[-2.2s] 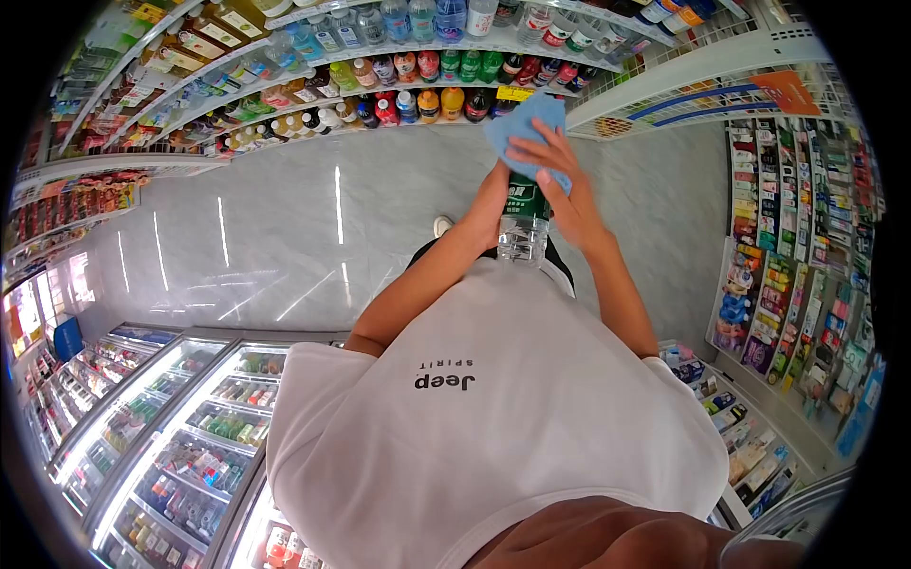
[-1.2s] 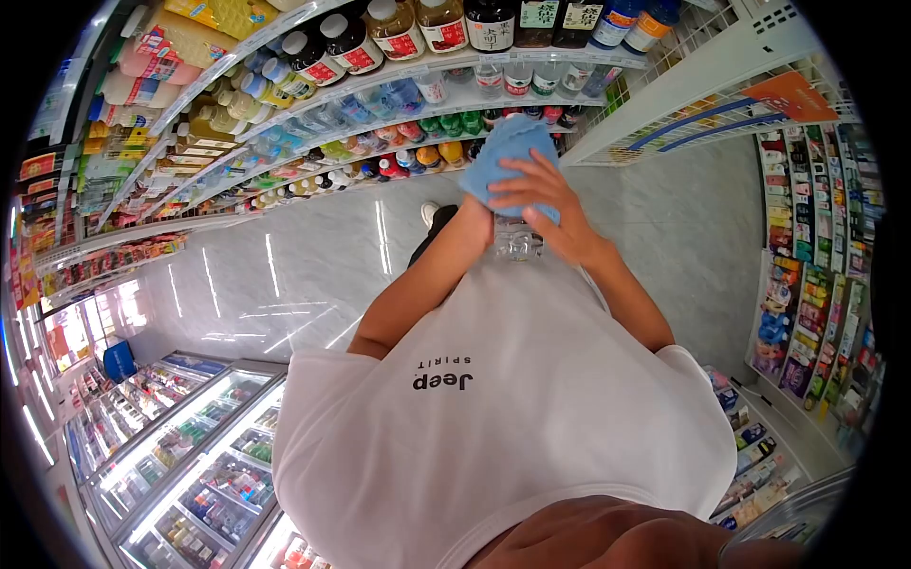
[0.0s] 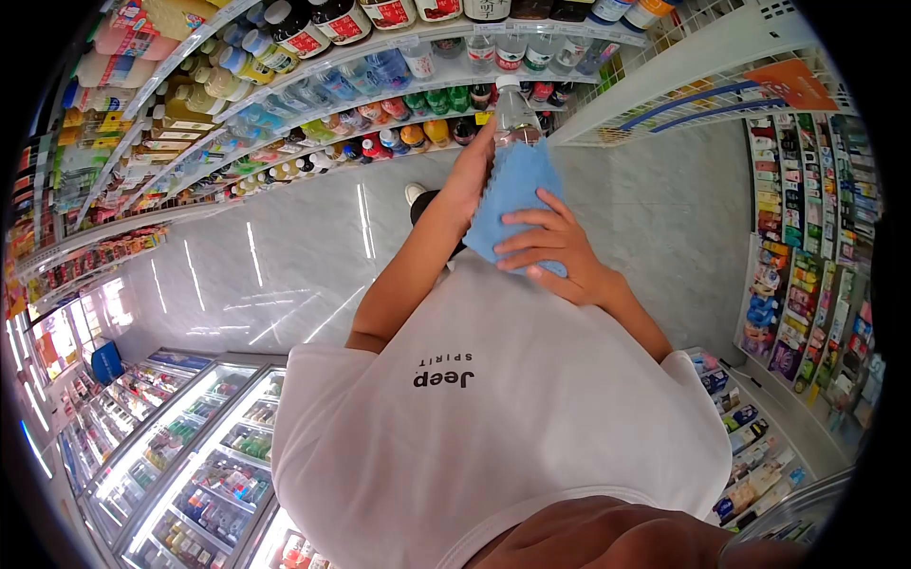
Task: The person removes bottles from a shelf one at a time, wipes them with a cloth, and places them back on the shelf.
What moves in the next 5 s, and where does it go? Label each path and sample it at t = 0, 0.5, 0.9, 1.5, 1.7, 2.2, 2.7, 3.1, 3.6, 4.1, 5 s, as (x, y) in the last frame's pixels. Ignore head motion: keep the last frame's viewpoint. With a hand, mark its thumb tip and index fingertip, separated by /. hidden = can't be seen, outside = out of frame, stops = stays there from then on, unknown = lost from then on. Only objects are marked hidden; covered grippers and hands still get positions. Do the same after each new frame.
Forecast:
clear water bottle with green label: (518, 159) (514, 193) (505, 176) (513, 198) (532, 205) (513, 174) (541, 209) (517, 177) (510, 142) (505, 159) (567, 170)
blue cleaning cloth: (518, 205) (616, 126) (505, 193) (596, 144) (525, 133) (579, 217) (540, 127) (527, 207) (554, 174) (587, 165) (583, 132)
left hand: (493, 116)/(531, 134) (490, 138)/(539, 161) (478, 143)/(523, 147) (488, 142)/(535, 167) (507, 155)/(548, 167) (477, 129)/(517, 142) (518, 145)/(556, 159) (496, 139)/(533, 150) (505, 115)/(469, 104) (527, 153)/(495, 121) (588, 202)/(572, 155)
right hand: (535, 268)/(513, 263) (653, 127)/(625, 106) (523, 248)/(505, 247) (637, 138)/(606, 119) (541, 165)/(520, 154) (636, 204)/(589, 194) (554, 161)/(530, 145) (548, 256)/(528, 250) (595, 160)/(558, 143) (630, 161)/(597, 144) (604, 152)/(588, 131)

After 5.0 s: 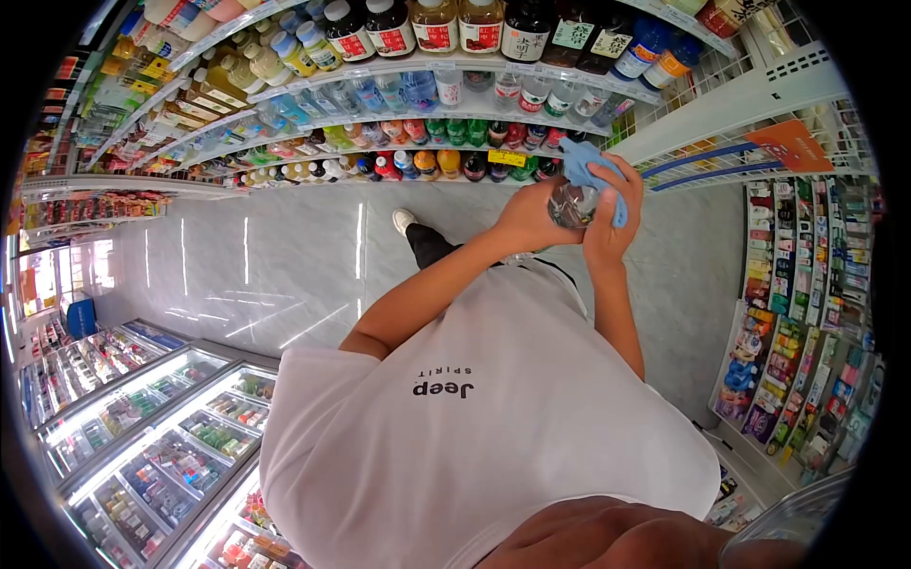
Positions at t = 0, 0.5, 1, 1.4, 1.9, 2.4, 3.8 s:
clear water bottle with green label: (571, 205) (589, 216) (542, 214) (489, 145) (480, 108) (481, 92) (483, 87)
blue cleaning cloth: (591, 168) (614, 181) (576, 143) (572, 214) (573, 237) (577, 251) (569, 244)
left hand: (585, 236)/(576, 192) (587, 252)/(580, 203) (566, 218)/(554, 188) (508, 153)/(489, 130) (489, 120)/(475, 94) (486, 107)/(471, 72) (481, 85)/(465, 85)
right hand: (607, 187)/(595, 168) (642, 174)/(618, 173) (591, 173)/(578, 149) (601, 207)/(585, 196) (595, 228)/(583, 223) (596, 242)/(589, 241) (586, 236)/(581, 238)

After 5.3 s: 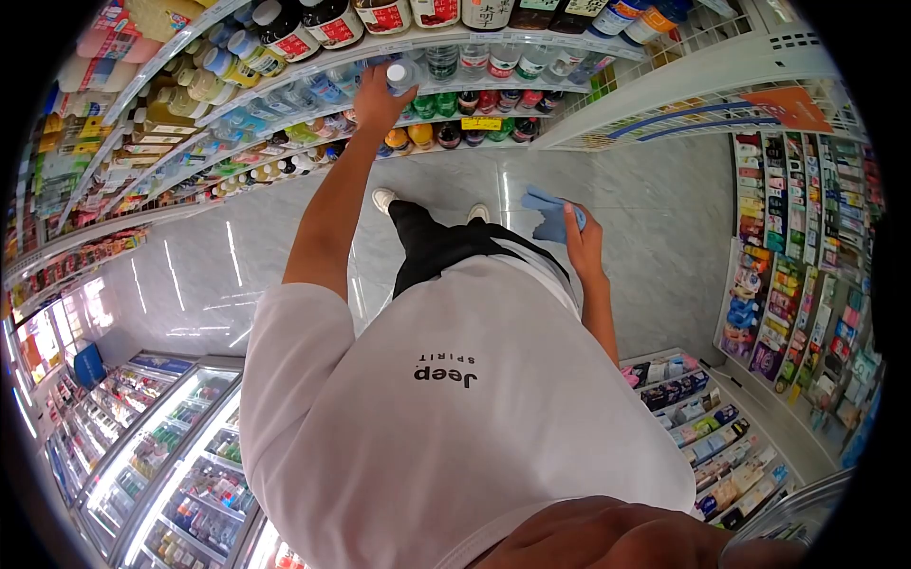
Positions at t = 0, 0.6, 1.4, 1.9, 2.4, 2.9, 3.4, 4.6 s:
blue cleaning cloth: (552, 215) (552, 209) (512, 160) (529, 224) (546, 136) (515, 238) (592, 160) (510, 233)
clear water bottle with white and red label: (403, 77) (424, 133) (513, 222) (509, 177) (529, 228) (508, 193) (501, 212) (503, 195)
left hand: (415, 86)/(390, 65) (399, 113)/(397, 97) (484, 146)/(533, 153) (474, 129)/(533, 139) (515, 160)/(553, 184) (479, 151)/(528, 160) (477, 169)/(525, 180) (473, 157)/(522, 167)
right hand: (568, 205)/(564, 206) (591, 194)/(567, 190) (534, 211)/(506, 184) (554, 275)/(526, 245) (567, 170)/(542, 143) (536, 299)/(509, 277) (633, 168)/(611, 147) (518, 293)/(502, 281)

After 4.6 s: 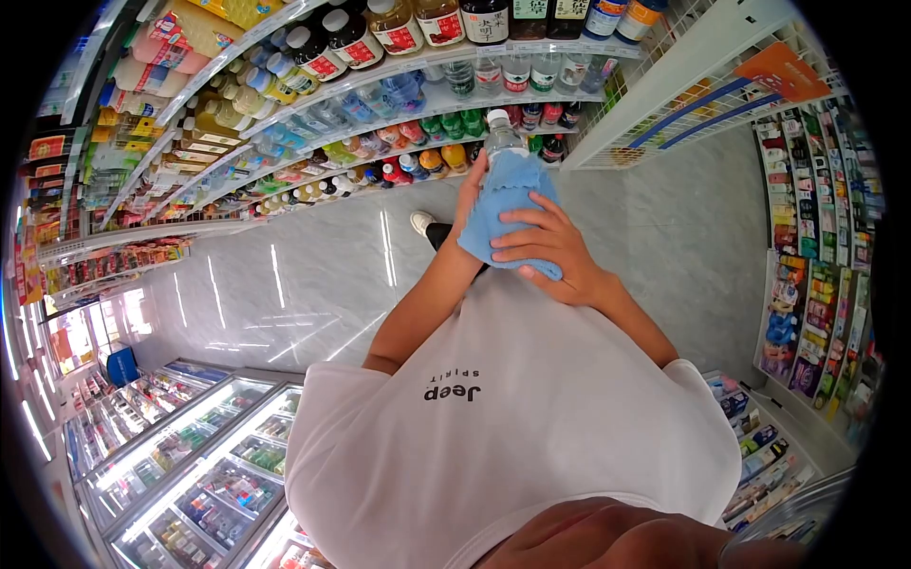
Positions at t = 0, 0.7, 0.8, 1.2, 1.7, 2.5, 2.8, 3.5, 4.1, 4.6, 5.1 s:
blue cleaning cloth: (510, 211) (555, 136) (530, 147) (503, 202) (583, 165) (501, 193) (507, 229) (530, 143) (519, 206) (545, 163) (548, 190)
clear water bottle with white and red label: (507, 182) (520, 210) (522, 217) (503, 193) (508, 188) (507, 194) (503, 181) (531, 215) (501, 185) (485, 160) (467, 153)
left hand: (480, 153)/(526, 159) (501, 166)/(543, 186) (511, 171)/(550, 191) (477, 159)/(516, 159) (477, 156)/(518, 161) (481, 167)/(515, 162) (478, 152)/(520, 165) (509, 165)/(545, 174) (483, 151)/(525, 161) (470, 133)/(485, 133) (479, 140)/(453, 125)
right hand: (521, 269)/(505, 258) (574, 145)/(557, 130) (530, 171)/(518, 159) (509, 258)/(499, 255) (641, 163)/(610, 143) (504, 243)/(496, 238) (520, 286)/(505, 283) (527, 175)/(516, 161) (534, 255)/(515, 246) (550, 198)/(545, 162) (594, 180)/(564, 171)

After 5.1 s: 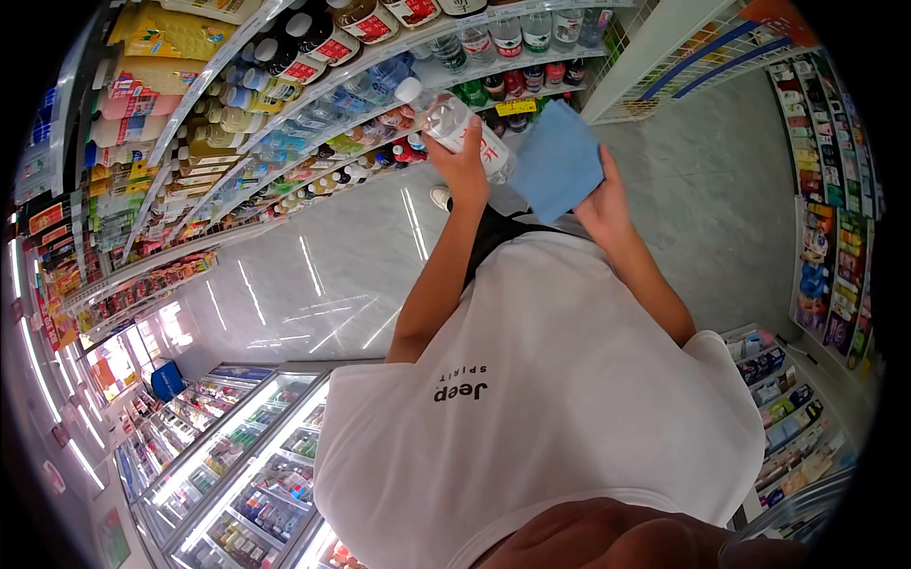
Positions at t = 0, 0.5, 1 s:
blue cleaning cloth: (555, 161) (528, 132) (539, 107)
clear water bottle with white and red label: (463, 135) (533, 194) (539, 188)
left hand: (472, 120)/(443, 107) (545, 194)/(553, 177) (529, 137)/(560, 159)
right hand: (603, 145)/(570, 138) (574, 91)/(542, 97) (592, 83)/(562, 91)

